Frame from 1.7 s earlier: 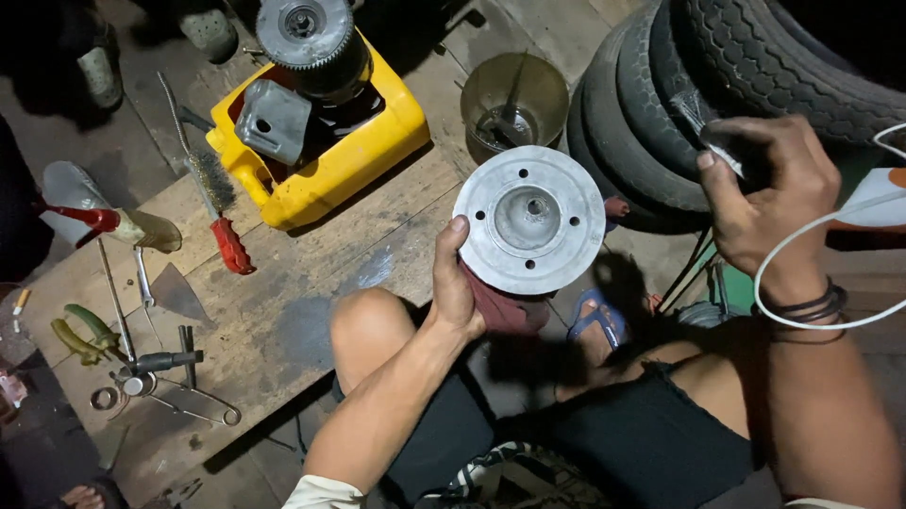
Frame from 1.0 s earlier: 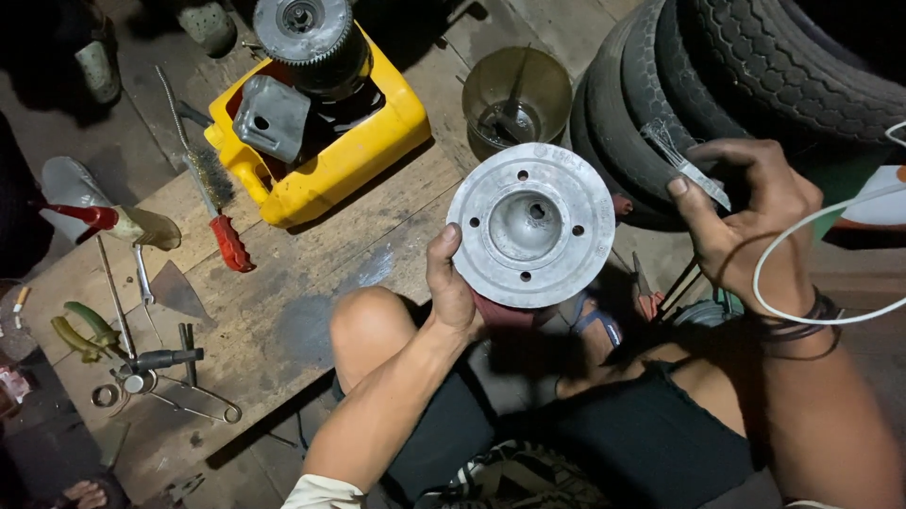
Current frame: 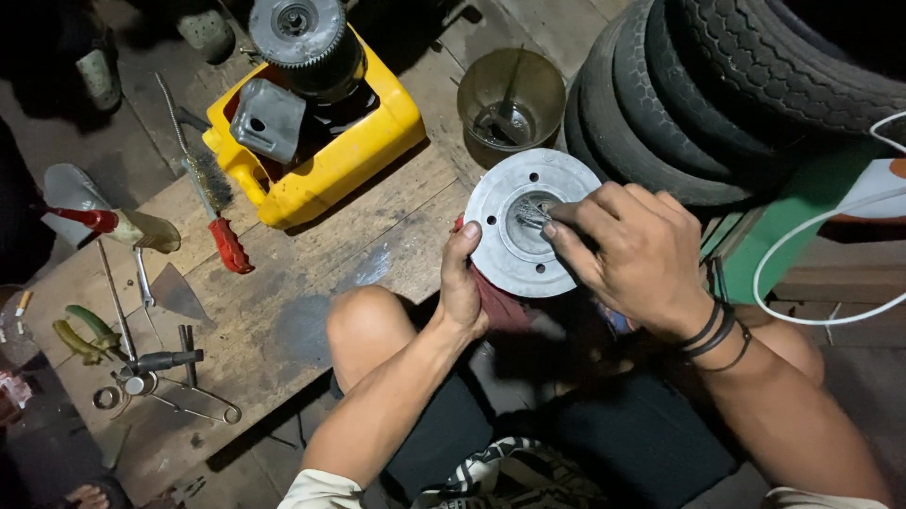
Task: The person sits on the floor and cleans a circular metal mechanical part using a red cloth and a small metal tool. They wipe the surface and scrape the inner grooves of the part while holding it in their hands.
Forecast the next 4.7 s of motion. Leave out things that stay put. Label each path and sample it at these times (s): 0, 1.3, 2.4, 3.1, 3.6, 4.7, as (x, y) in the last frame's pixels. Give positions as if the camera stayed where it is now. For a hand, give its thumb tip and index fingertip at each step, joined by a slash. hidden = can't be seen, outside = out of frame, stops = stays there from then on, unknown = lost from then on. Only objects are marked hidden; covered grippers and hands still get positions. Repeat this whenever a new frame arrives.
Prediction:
left hand: (477, 228)/(510, 198) (488, 224)/(492, 201) (477, 242)/(466, 222) (491, 237)/(474, 210) stops
right hand: (548, 224)/(560, 212) (544, 219)/(566, 222) (531, 224)/(541, 229) (539, 212)/(549, 217) (529, 222)/(542, 223) (540, 208)/(553, 210)

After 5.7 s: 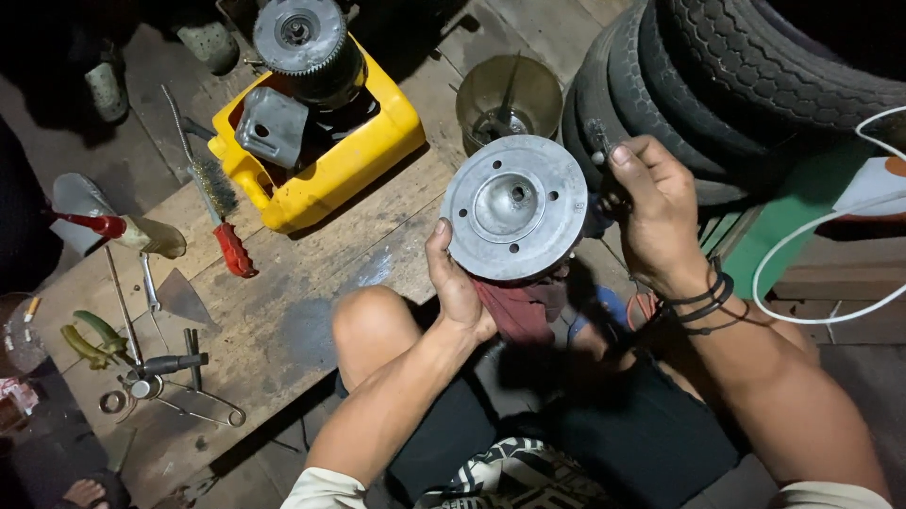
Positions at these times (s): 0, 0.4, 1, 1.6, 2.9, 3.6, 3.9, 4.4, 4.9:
round finned metal cylinder head: (512, 208) (500, 202) (546, 212) (562, 203) (527, 224) (533, 234) stops
red cloth: (517, 307) (505, 302) (492, 273) (499, 275) (505, 310) (503, 316) stops
small metal wire brush: (604, 148) (588, 150) (619, 140) (627, 145) (524, 223) (529, 225) (529, 224) (527, 229) (539, 232)
left hand: (442, 204)/(491, 186) (431, 220)/(465, 195) (500, 256)/(479, 195) (459, 222)/(478, 192) (483, 212)/(487, 207) (491, 224)/(487, 199) stops
right hand: (621, 151)/(612, 163) (587, 179)/(579, 178) (617, 159)/(605, 171) (631, 146)/(624, 147) (543, 227)/(543, 214) (541, 225)/(560, 230) (546, 226)/(558, 230) (537, 241)/(552, 239) (534, 240)/(560, 250)

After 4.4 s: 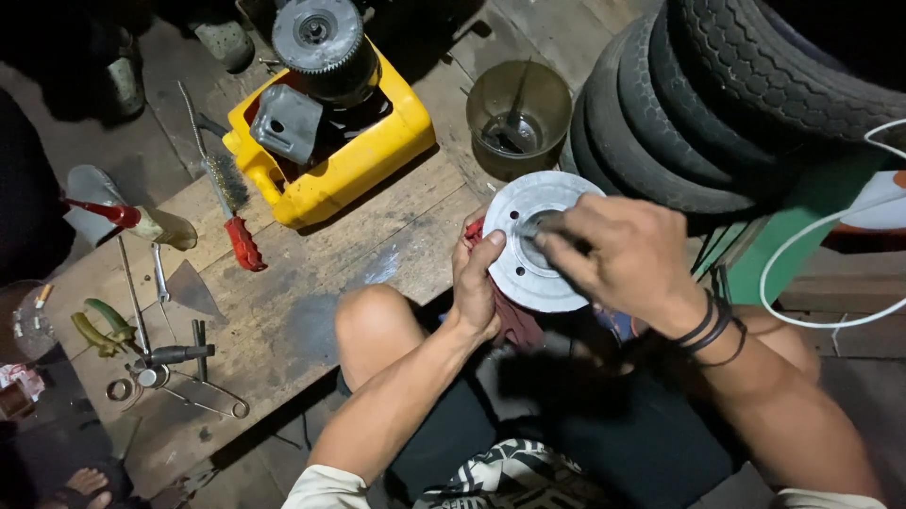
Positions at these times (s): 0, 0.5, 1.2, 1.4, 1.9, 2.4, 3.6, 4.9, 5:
right hand: (545, 240)/(559, 238) (542, 239)/(567, 249) (547, 245)/(563, 250) (550, 241)/(569, 247) (556, 234)/(582, 242) (548, 246)/(572, 254) (546, 247)/(557, 249) (554, 247)/(572, 247) (551, 240)/(577, 241)

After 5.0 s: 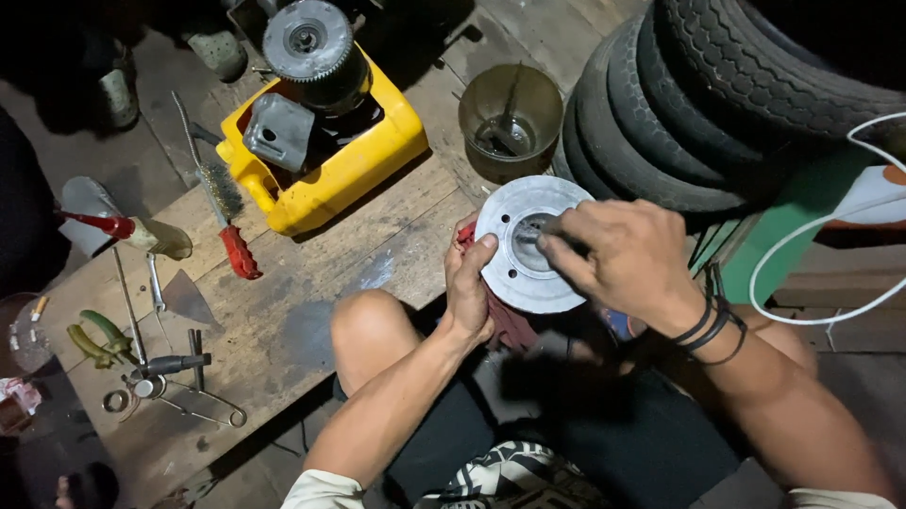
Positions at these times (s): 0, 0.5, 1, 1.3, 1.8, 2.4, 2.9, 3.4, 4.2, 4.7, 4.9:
round finned metal cylinder head: (537, 245) (536, 239) (528, 233) (528, 233) (529, 231) (535, 241) (535, 238) (529, 236) (523, 234) stops
red cloth: (510, 325) (508, 321) (508, 317) (509, 321) (507, 317) (494, 312) (498, 312) (453, 242) stops
small metal wire brush: (538, 230) (536, 228) (530, 220) (584, 196) (571, 195) (572, 249) (546, 254) (545, 263) (566, 230) (563, 238) (562, 228)
left hand: (496, 233)/(495, 209) (499, 228)/(495, 205) (491, 226)/(483, 202) (475, 219)/(493, 217) (476, 214)/(500, 206) (490, 246)/(483, 199) (491, 244)/(480, 198) (485, 250)/(467, 198) (492, 250)/(464, 198) stops
right hand: (544, 241)/(570, 242) (545, 238)/(557, 235) (550, 221)/(554, 217) (596, 191)/(606, 175) (589, 197)/(591, 185) (579, 268)/(584, 245) (550, 263)/(563, 250) (555, 269)/(558, 260) (618, 215)/(602, 232) (572, 229)/(603, 233) (600, 224)/(602, 227)

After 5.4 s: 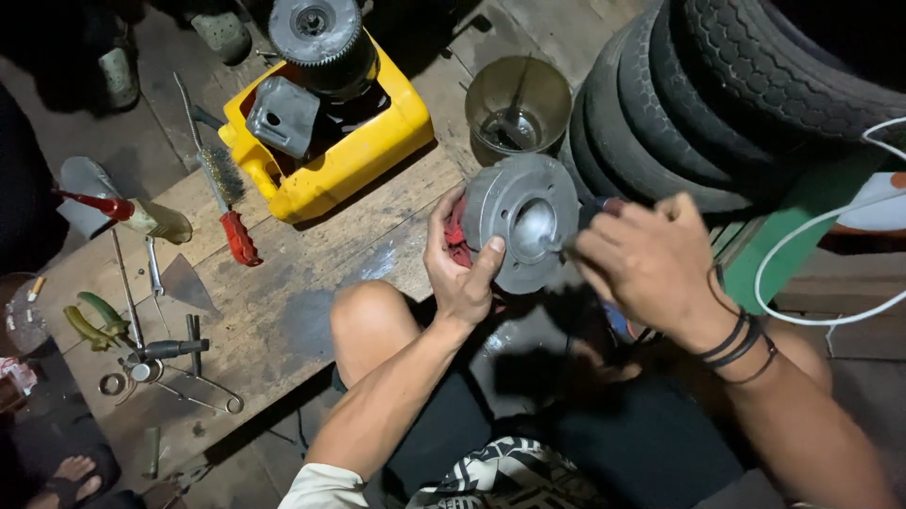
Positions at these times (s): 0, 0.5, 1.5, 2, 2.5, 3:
red cloth: (456, 233) (460, 236) (468, 240) (471, 239) (475, 240) (505, 301)
small metal wire brush: (559, 246) (563, 250) (572, 236) (577, 231) (578, 232) (626, 179)
left hand: (501, 242)/(458, 189) (505, 247)/(461, 191) (518, 250)/(474, 193) (519, 249)/(478, 193) (523, 248)/(483, 194) (474, 217)/(471, 193)
right hand: (582, 259)/(598, 253) (584, 259)/(599, 254) (589, 248)/(607, 241) (595, 248)/(614, 239) (595, 241)/(608, 233) (628, 174)/(620, 179)

